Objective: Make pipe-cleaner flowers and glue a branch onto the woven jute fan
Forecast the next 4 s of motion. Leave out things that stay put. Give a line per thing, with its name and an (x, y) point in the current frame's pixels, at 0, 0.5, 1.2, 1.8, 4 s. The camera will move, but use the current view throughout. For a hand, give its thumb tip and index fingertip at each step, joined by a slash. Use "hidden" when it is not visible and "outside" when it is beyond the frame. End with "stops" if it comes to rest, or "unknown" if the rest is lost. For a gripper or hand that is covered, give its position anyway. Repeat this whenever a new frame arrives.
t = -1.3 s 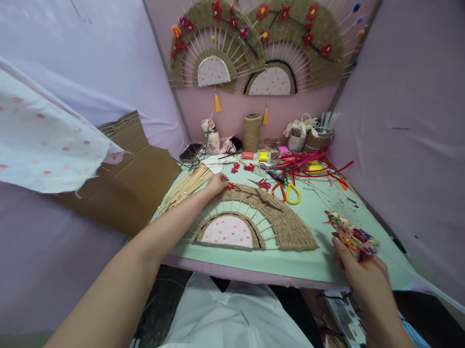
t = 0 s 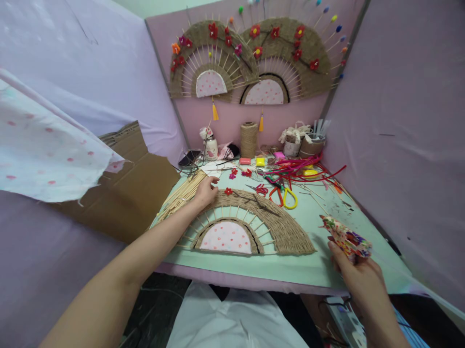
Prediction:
colorful patterned hot glue gun: (348, 240) (363, 235) (344, 230) stops
left hand: (215, 188)/(219, 181) (223, 192)/(227, 190) (223, 193)/(227, 192) (222, 192)/(225, 189) (237, 172)/(235, 172)
right hand: (331, 243)/(330, 245) (351, 239)/(354, 235) (352, 236)/(355, 226) (353, 238)/(354, 227) (355, 243)/(354, 231)

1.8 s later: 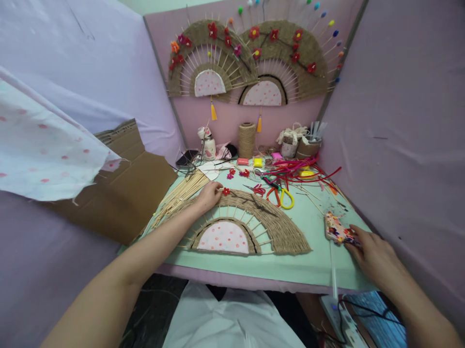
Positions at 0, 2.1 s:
left hand: (219, 192)/(223, 188) (235, 172)/(233, 172)

